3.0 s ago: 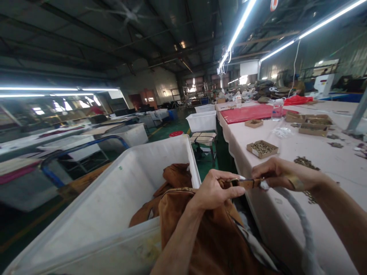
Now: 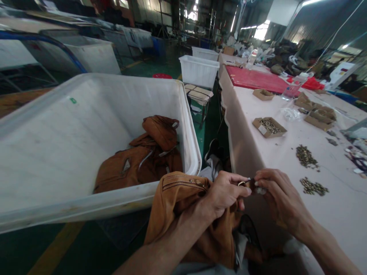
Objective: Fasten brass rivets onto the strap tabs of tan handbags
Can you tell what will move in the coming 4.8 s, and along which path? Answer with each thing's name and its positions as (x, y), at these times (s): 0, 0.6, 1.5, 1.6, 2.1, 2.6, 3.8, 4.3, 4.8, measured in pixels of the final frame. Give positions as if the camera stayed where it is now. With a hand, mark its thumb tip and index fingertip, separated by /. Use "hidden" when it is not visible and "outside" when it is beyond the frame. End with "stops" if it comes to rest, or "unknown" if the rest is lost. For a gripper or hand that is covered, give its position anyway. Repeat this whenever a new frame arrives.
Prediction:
tan handbag with white-wrapped strap: (192, 218) (191, 219) (193, 220) (193, 220) (193, 215) (199, 222) (192, 201) (194, 213) (192, 221)
small brass rivet: (254, 183) (255, 184) (259, 190) (260, 191) (267, 191) (275, 191) hidden hidden hidden
left hand: (255, 195)/(256, 192) (257, 196)/(258, 188) (264, 203)/(260, 199) (264, 204)/(260, 199) (260, 193)/(268, 195) (276, 201)/(272, 201) (267, 196)/(262, 197) (263, 200)/(260, 197) (261, 208)/(260, 200)
right hand: (268, 190)/(259, 187) (268, 191)/(260, 188) (268, 197)/(267, 197) (267, 197)/(268, 196) (287, 195)/(281, 192) (292, 201)/(291, 202) (306, 187)/(304, 188) (308, 190)/(307, 191) (308, 193)/(311, 199)

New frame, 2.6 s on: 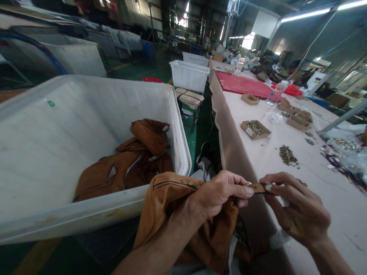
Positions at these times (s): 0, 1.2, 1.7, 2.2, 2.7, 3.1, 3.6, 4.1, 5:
tan handbag with white-wrapped strap: (186, 222) (181, 202) (182, 214) (181, 223) (182, 221) (178, 218) (179, 216) (180, 216) outside
left hand: (255, 195)/(253, 197) (249, 193)/(246, 194) (246, 196)/(244, 195) (245, 205)/(245, 198) (244, 210)/(244, 201) (240, 207)/(246, 204) (244, 211)/(246, 210) (247, 214)/(250, 196) (354, 261)/(308, 218)
right hand: (270, 195)/(269, 196) (288, 184)/(286, 185) (289, 187)/(290, 188) (289, 190)/(293, 195) (279, 200)/(276, 195) (254, 206)/(247, 205) (258, 210)/(251, 205) (260, 211)/(254, 202) unknown

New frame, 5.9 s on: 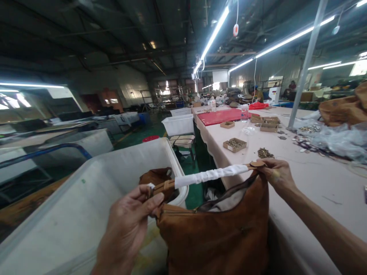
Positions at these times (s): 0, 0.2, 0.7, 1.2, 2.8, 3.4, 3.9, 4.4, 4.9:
tan handbag with white-wrapped strap: (218, 229) (217, 233) (215, 232) (209, 221) (208, 195) (208, 197) (208, 207) stops
small brass rivet: hidden hidden hidden hidden hidden hidden (237, 169) (222, 180) (224, 182)
left hand: (163, 196)/(154, 190) (157, 200)/(148, 191) (229, 190)/(237, 179) (220, 180)/(223, 183) (216, 175)/(220, 178) (217, 176)/(222, 179) (217, 182)/(222, 182) (219, 182)/(223, 183) (220, 186)/(225, 183)
right hand: (255, 165)/(253, 165) (248, 170)/(247, 168) (242, 183)/(239, 174) (234, 184)/(233, 191) (273, 154)/(277, 155) (271, 155)/(276, 156) (241, 172)/(239, 169) (228, 183)/(223, 183) (226, 184)/(228, 186)

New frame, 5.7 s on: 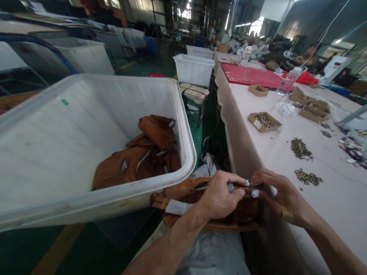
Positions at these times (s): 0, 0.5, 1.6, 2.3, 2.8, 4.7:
tan handbag with white-wrapped strap: (221, 214) (218, 219) (234, 210) (233, 222) (233, 220) (204, 203)
left hand: (247, 193)/(249, 185) (256, 186)/(253, 202) (259, 164)/(250, 176) (273, 191)/(267, 195) (272, 198)/(268, 197) (267, 228)/(256, 209)
right hand: (259, 190)/(256, 190) (262, 195)/(261, 201) (326, 190)/(324, 190) (306, 192)/(312, 195) (300, 190)/(304, 192) (271, 214)/(259, 200)

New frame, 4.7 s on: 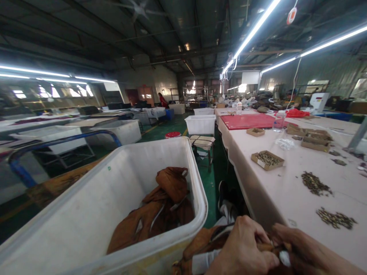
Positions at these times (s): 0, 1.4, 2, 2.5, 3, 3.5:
tan handbag with white-wrapped strap: (221, 248) outside (264, 253) (267, 241) (262, 247) (270, 217)
left hand: (279, 270)/(269, 251) (273, 251)/(269, 230) (282, 201)/(278, 200) (279, 199)/(275, 197) (273, 200)/(275, 198) (277, 186)/(276, 184)
right hand: (288, 259)/(275, 245) (285, 244)/(287, 246) (303, 220)/(309, 228) (287, 178)/(294, 170) (260, 186)/(265, 176) (274, 176)/(289, 167)

